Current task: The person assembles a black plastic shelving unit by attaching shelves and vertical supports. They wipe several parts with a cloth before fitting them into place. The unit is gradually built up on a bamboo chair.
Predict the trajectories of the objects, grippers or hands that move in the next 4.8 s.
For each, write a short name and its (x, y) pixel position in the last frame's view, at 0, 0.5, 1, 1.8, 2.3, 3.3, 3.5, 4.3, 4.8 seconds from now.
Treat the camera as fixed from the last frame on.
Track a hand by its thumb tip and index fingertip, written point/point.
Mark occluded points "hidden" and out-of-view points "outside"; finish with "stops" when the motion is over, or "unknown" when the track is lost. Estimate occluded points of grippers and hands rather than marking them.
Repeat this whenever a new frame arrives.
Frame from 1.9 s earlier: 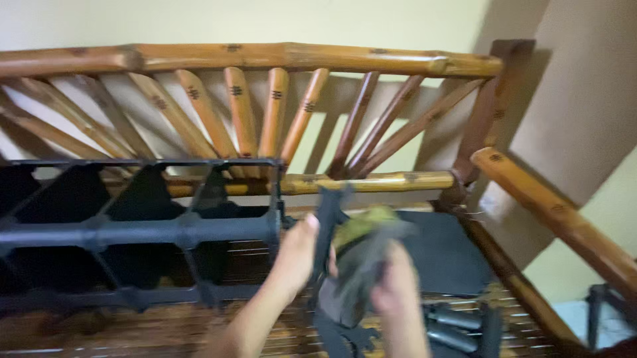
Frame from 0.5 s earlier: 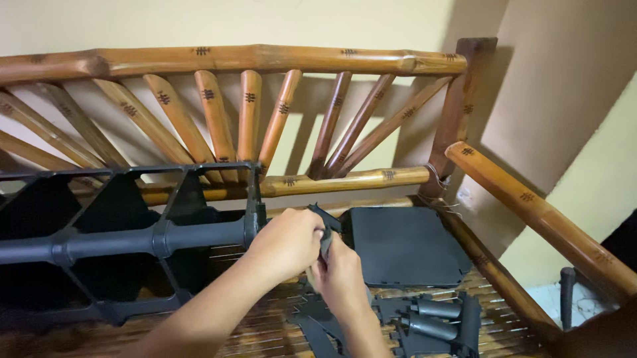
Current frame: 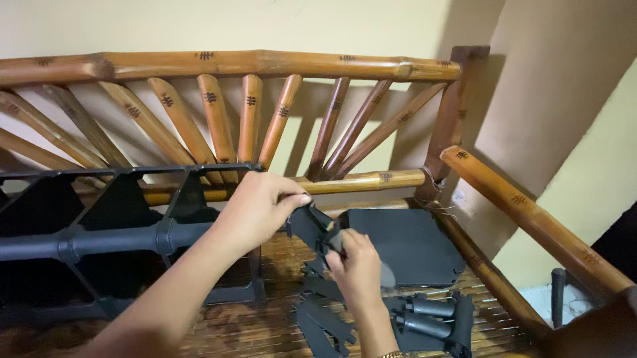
grey and yellow-green cloth: (370, 265) (340, 263) (358, 237) (321, 279) (337, 262) (327, 262) (342, 241) (316, 301) (290, 295)
black plastic curved support: (312, 229) (306, 254) (303, 198) (290, 244) (323, 249) (317, 249) (305, 244) (255, 217) (322, 231)
left hand: (309, 200)/(306, 196) (286, 250)/(285, 254) (278, 224)/(273, 225) (298, 258)/(303, 260) (312, 270)/(306, 277) (300, 266)/(292, 272) (291, 252)/(294, 264) (260, 242)/(267, 249) (273, 256)/(262, 200)
right hand: (332, 252)/(337, 241) (356, 237)/(352, 227) (379, 239)/(371, 231) (347, 241)/(340, 239) (351, 244)/(353, 219) (338, 252)/(337, 233) (365, 228)/(361, 221) (304, 261)/(312, 236) (326, 257)/(340, 217)

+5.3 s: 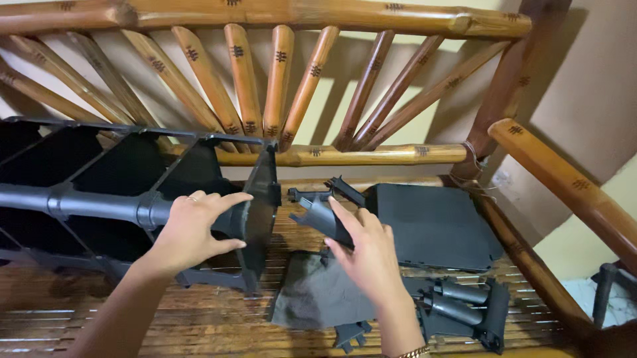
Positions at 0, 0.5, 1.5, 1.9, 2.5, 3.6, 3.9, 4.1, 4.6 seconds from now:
grey and yellow-green cloth: (318, 293) (318, 293) (318, 293) (318, 293) (318, 293) (330, 282) (336, 227) (309, 222) (338, 260)
black plastic shelving unit: (124, 207) (109, 212) (116, 213) (155, 218) (145, 214) (78, 214) stops
black plastic curved support: (326, 221) (300, 215) (275, 220) (318, 268) (297, 273) (297, 273) (297, 273) hidden hidden
black plastic curved support: (455, 310) (455, 310) (455, 310) (455, 310) (440, 310) (282, 227) (281, 223) (322, 234) (323, 250)
left hand: (244, 248)/(250, 197) (239, 252)/(244, 200) (243, 254)/(248, 202) (247, 255)/(250, 201) (245, 251)/(246, 199) (284, 258)/(292, 230) (280, 239)/(283, 218) (306, 259)/(313, 229) (312, 268)/(323, 236)
right hand: (330, 244)/(336, 200) (327, 226)/(328, 224) (312, 230)/(309, 225) (313, 268)/(322, 262) (426, 315)/(427, 287) (371, 246)/(364, 256) (366, 230)/(355, 221) (338, 229)/(346, 212) (352, 220)/(365, 202)

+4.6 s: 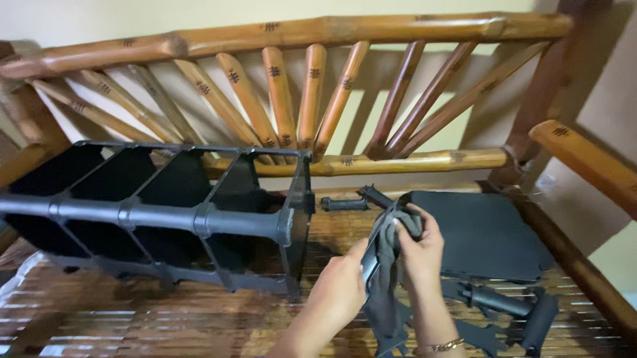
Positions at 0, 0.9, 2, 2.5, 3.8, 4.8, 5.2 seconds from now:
grey and yellow-green cloth: (388, 264) (376, 229) (413, 226) (410, 227) (411, 248) (425, 242) (405, 234)
black plastic curved support: (372, 254) (358, 245) (366, 252) (372, 260) (382, 248) (353, 238) (379, 256)
left hand: (359, 272)/(368, 241) (354, 248)/(357, 237) (345, 257)/(361, 261) (352, 259)/(367, 254) (375, 274)/(359, 230) (350, 269)/(327, 229) (358, 265)/(349, 234)
right hand: (396, 225)/(408, 207) (383, 227)/(379, 223) (405, 220)/(402, 217) (398, 233)/(405, 222) (422, 221)/(406, 221) (444, 225)/(423, 221) (398, 225)/(379, 230)

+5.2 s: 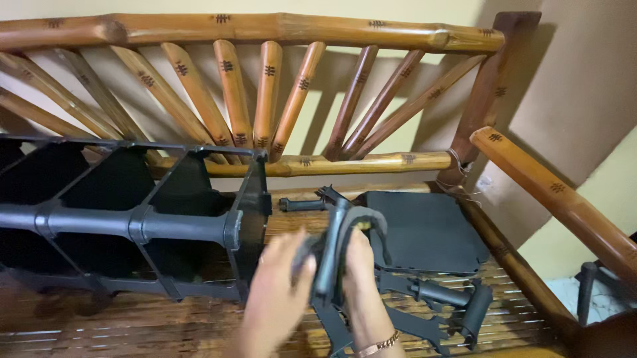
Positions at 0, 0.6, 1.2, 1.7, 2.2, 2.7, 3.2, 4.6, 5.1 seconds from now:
grey and yellow-green cloth: (356, 229) (336, 226) (313, 263) (334, 259) (325, 269) (324, 254) (317, 266) (319, 249) (317, 246)
black plastic curved support: (330, 251) (301, 246) (283, 194) (284, 206) (282, 206) (285, 196) (270, 192) hidden (308, 206)
left hand: (311, 261)/(302, 230) (310, 214)/(301, 217) (265, 155)/(272, 170) (282, 170)/(277, 163) (258, 148)/(282, 158) (240, 142)/(275, 148) (223, 132)/(269, 143) (287, 179)/(312, 195) (296, 180)/(327, 201)
right hand: (351, 221)/(332, 225) (301, 242)/(303, 246) (300, 257)/(298, 253) (299, 247)/(314, 242) (311, 246)/(305, 232) (319, 232)/(315, 223) (303, 247)/(297, 248) (306, 231)/(335, 205) (311, 241)/(320, 206)

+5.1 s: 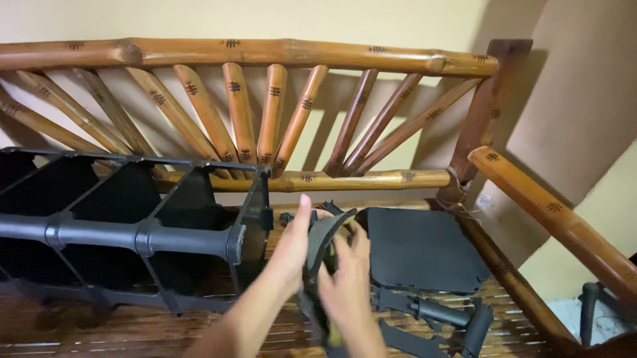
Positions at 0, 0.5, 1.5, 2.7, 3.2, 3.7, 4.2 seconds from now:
grey and yellow-green cloth: (320, 264) (300, 288) (304, 291) (299, 279) (301, 297) (337, 320) (342, 321)
black plastic curved support: (313, 224) (277, 217) (280, 223) (277, 218) (294, 237) (245, 231) (320, 265)
left hand: (302, 199)/(331, 219) (258, 169)/(295, 188) (246, 185)/(284, 191) (248, 184)/(291, 196) (302, 192)/(309, 198) (219, 157)/(255, 177) (260, 282)/(245, 226)
right hand: (315, 259)/(324, 224) (303, 272)/(302, 256) (309, 268)/(304, 253) (293, 264)/(298, 254) (301, 255)/(304, 257) (333, 257)/(352, 239) (312, 261)/(309, 249)

